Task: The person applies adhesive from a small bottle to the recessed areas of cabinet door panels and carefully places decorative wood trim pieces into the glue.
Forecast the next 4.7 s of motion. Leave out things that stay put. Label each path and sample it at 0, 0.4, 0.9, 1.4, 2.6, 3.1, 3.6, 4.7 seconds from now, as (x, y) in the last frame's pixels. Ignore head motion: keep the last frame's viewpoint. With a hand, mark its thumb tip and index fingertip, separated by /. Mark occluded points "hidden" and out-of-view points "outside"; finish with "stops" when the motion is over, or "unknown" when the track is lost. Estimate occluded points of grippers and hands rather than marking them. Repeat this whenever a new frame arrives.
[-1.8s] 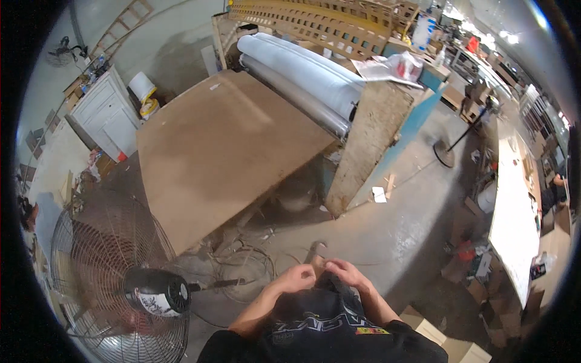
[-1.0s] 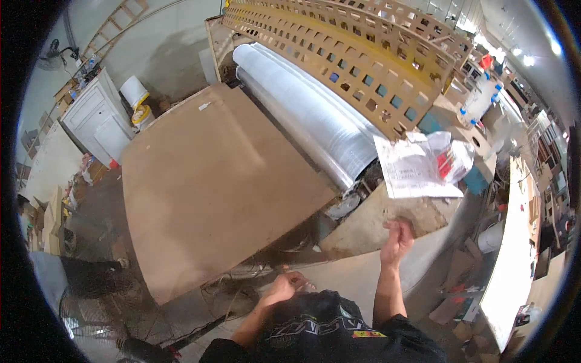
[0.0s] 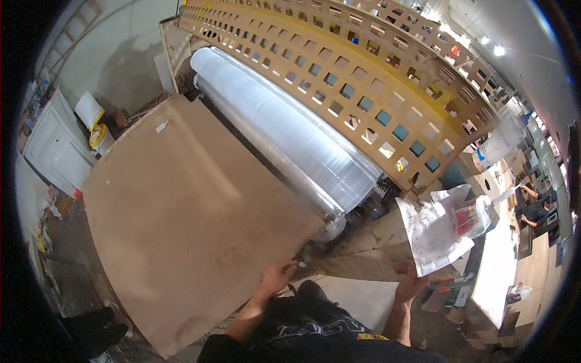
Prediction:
left hand: (294, 267)/(293, 264) (296, 270)/(296, 266) (302, 269)/(302, 266) (298, 267)/(297, 263) (300, 263)/(299, 259) (306, 265)/(305, 263) (307, 265)/(306, 264) (299, 261)/(298, 259)
right hand: (416, 263)/(410, 260) (415, 263)/(411, 260) (418, 262)/(412, 260) (415, 269)/(414, 266) (410, 280)/(400, 278) (417, 269)/(409, 266) stops

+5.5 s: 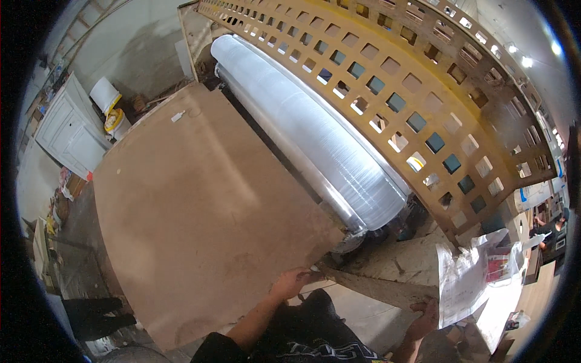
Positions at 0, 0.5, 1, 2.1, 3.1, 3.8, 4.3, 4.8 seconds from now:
long thin wood trim strip: hidden hidden hidden (247, 154) (211, 219) outside hidden hidden
long thin wood trim strip: hidden hidden hidden (266, 178) (268, 237) outside hidden hidden
left hand: (307, 276)/(308, 271) (305, 277)/(305, 271) (310, 276)/(308, 270) (232, 189)/(221, 171) (227, 280)/(219, 277) outside unknown
right hand: (436, 301)/(422, 300) (434, 301)/(426, 299) (437, 302)/(427, 297) (295, 212)/(287, 218) (282, 239)/(267, 242) outside/(285, 358) outside unknown

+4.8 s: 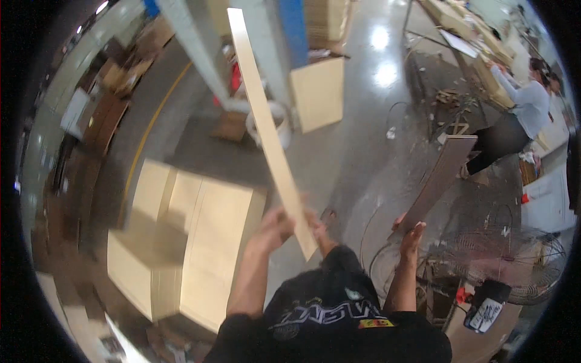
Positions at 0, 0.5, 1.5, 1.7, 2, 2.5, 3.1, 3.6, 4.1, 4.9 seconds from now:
long thin wood trim strip: (271, 136) (354, 87) outside outside outside outside outside (443, 2) (444, 5) (445, 7)
long thin wood trim strip: (439, 181) (424, 49) (449, 45) (457, 53) (463, 52) (468, 53) stops
left hand: (298, 216)/(303, 194) (317, 129)/(313, 119) (386, 13)/(385, 12) (390, 6)/(388, 6) outside (431, 3)/(435, 5) outside outside outside (441, 4)/(445, 3)
right hand: (425, 222)/(399, 220) (434, 80)/(411, 82) (457, 41)/(450, 43) (465, 47)/(460, 49) (468, 44)/(471, 51) outside/(437, 2) (441, 1)/(446, 2) (442, 4)/(447, 5) (443, 7)/(447, 9) (444, 12)/(449, 13)

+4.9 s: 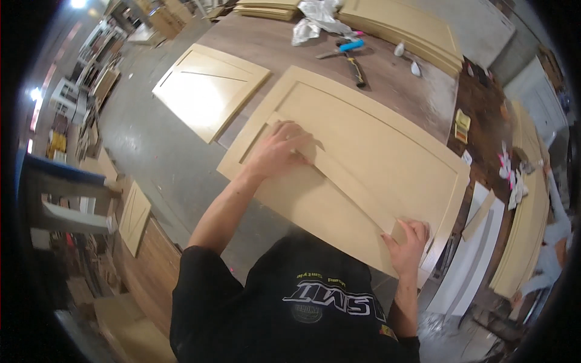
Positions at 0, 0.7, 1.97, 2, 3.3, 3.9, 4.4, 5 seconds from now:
long thin wood trim strip: (345, 181) (347, 180) (350, 176) (353, 178) (337, 188) (331, 181) (334, 183) (332, 190)
left hand: (306, 159)/(309, 135) (310, 167)/(311, 141) (346, 146)/(340, 124) (360, 151)/(354, 126) (290, 96)/(287, 77) (302, 102)/(294, 83) (281, 87)/(277, 76) (352, 156)/(359, 130)
right hand: (383, 237)/(400, 222) (386, 237)/(399, 220) (389, 201)/(399, 187) (385, 194)/(396, 179) (418, 217)/(434, 207) (420, 223)/(432, 211) (316, 150)/(333, 132) (413, 219)/(430, 207)

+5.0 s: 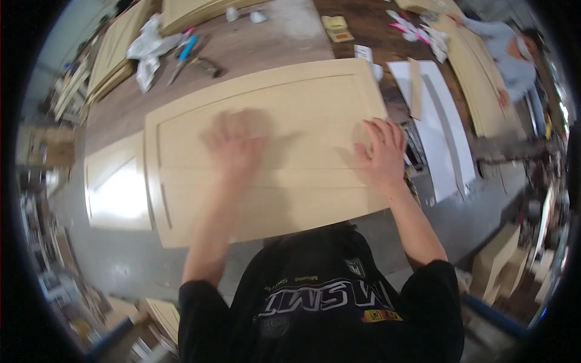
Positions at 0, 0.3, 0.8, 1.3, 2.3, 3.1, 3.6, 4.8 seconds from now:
long thin wood trim strip: (274, 178) (266, 169) (279, 176) (277, 182) stops
small white glue bottle: (378, 73) (378, 73) (378, 73) (378, 73) (378, 73) (386, 82) (399, 93) (185, 147)
beige cabinet door panel: (271, 150) (271, 150) (271, 150) (271, 150) (293, 153) (276, 154) stops
left hand: (262, 139)/(248, 113) (343, 154)/(331, 123) (180, 138)/(162, 127) (168, 141)/(159, 131) (241, 171)/(224, 151) (240, 171)/(225, 153) (249, 163)/(230, 148) (189, 182)/(169, 177)
right hand: (360, 145)/(367, 123) (378, 143)/(380, 127) (356, 148)/(359, 126) (322, 151)/(330, 128) (387, 186)/(391, 149) (389, 89)/(380, 80) (403, 94)/(397, 86) (188, 147)/(185, 141)

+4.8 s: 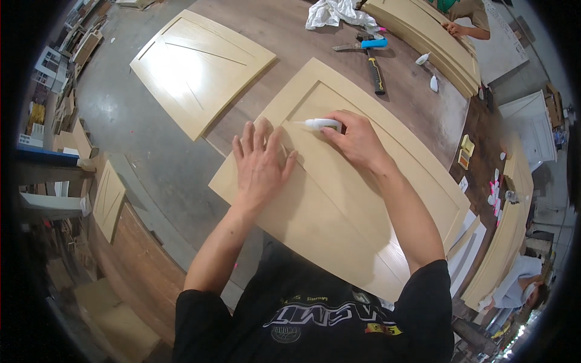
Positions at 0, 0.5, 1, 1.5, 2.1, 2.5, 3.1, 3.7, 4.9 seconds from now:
long thin wood trim strip: (334, 200) (334, 200) (334, 200) (334, 200) (334, 200) (334, 200) (296, 191) (338, 212) (338, 212)
long thin wood trim strip: (465, 259) (465, 259) (465, 259) (465, 259) (465, 259) (465, 259) (465, 259) (496, 289) (398, 176)
small white glue bottle: (322, 125) (315, 127) (336, 136) (454, 220) (456, 229) (455, 231) (450, 242) (450, 242) hidden
beige cabinet door panel: (345, 181) (345, 181) (345, 181) (345, 181) (345, 181) (345, 181) (329, 171) (346, 178) (346, 178)
left hand: (291, 153)/(278, 128) (289, 153)/(277, 128) (291, 154)/(280, 130) (282, 144)/(273, 120) (277, 143)/(269, 121) (275, 137)/(267, 114) (262, 132)/(256, 110) (445, 270)/(463, 252) (356, 166)/(368, 142)
right hand: (326, 129)/(326, 119) (317, 132)/(316, 122) (338, 142)/(338, 131) (453, 222)/(454, 218) (456, 229)/(460, 226) (454, 235)/(455, 232) (451, 245)/(455, 245) (488, 296)/(489, 286) (432, 207)/(443, 190)

